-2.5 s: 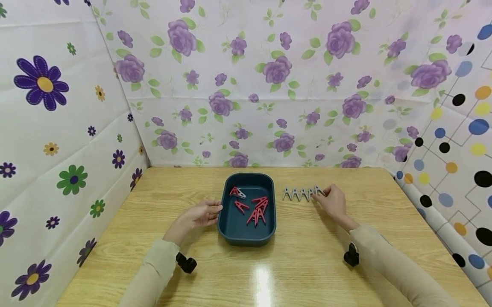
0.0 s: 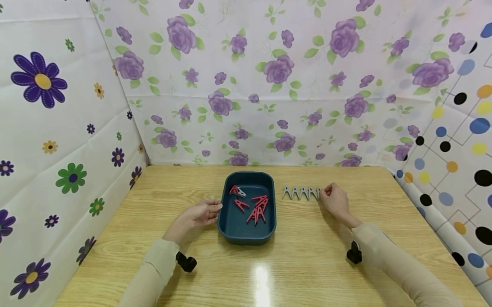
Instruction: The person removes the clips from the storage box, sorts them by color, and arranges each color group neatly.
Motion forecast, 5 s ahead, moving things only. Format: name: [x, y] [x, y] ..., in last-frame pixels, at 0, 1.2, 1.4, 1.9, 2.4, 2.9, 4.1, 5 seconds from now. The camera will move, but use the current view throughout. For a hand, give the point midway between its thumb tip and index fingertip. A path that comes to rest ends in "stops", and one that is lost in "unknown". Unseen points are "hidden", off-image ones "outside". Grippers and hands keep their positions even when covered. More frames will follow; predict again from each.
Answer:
right hand: [319, 190] [311, 183] [308, 182] [295, 178] [278, 179] [265, 184] [244, 192] [244, 196]

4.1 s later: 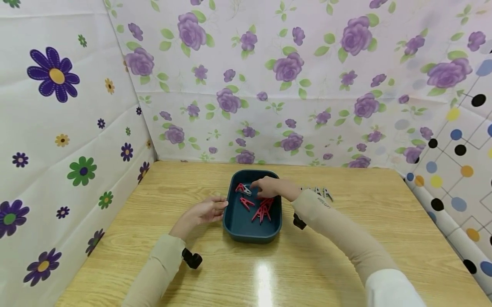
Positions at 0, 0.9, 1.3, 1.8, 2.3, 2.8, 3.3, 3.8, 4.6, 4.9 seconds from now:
pale blue-gray clip: [246, 190] [251, 194] [253, 200] [250, 203] [251, 197] [254, 190] [260, 187] [271, 184] [283, 187] [288, 188]
red clip: [240, 188] [245, 190] hidden hidden hidden hidden [260, 189] stops
right hand: [250, 191] [250, 195] [252, 200] [252, 201] [250, 194] [254, 190] [261, 188] [269, 186] [279, 189] [284, 190]

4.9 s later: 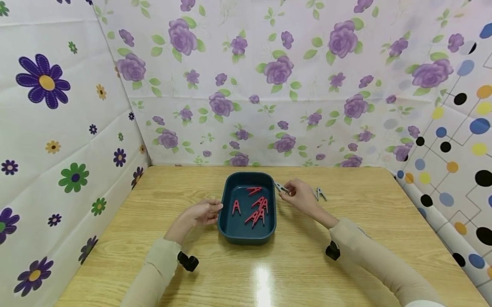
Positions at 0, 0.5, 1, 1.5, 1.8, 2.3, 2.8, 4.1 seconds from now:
pale blue-gray clip: [281, 188] [287, 191] [297, 193] [308, 194] [315, 193] [324, 192] [330, 192] [330, 193]
right hand: [278, 191] [284, 194] [294, 196] [303, 197] [309, 196] [318, 194] [324, 194] [330, 195]

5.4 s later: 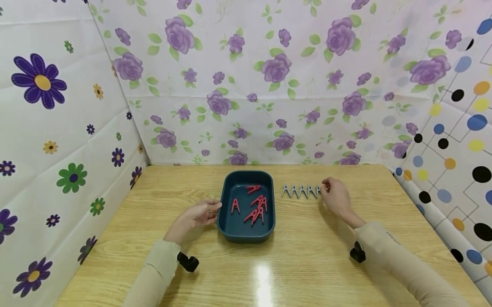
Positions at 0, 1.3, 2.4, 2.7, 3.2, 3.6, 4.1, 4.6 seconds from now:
right hand: [318, 183] [294, 184] [280, 187] [277, 189] [270, 189] [264, 191] [252, 204] [252, 215]

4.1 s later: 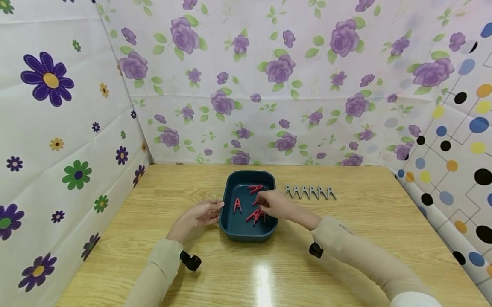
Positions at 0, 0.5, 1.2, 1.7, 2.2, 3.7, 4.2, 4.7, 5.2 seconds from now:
red clip: [260, 216] [258, 215] [255, 213] [255, 215] [254, 213] [260, 190] [267, 186] [273, 185] [277, 186]
right hand: [255, 204] [254, 215] [250, 209] [256, 217] [257, 216] [258, 191] [264, 188] [270, 188] [273, 189]

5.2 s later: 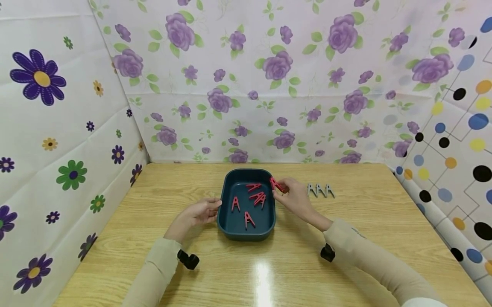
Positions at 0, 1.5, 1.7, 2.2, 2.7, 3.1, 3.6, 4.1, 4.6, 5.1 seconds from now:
red clip: [275, 184] [291, 193] [291, 195] [288, 200] [287, 201] [287, 203] [286, 203] [286, 208] stops
right hand: [271, 187] [285, 196] [285, 201] [283, 205] [283, 205] [283, 206] [284, 206] [282, 194] [275, 189] [269, 186]

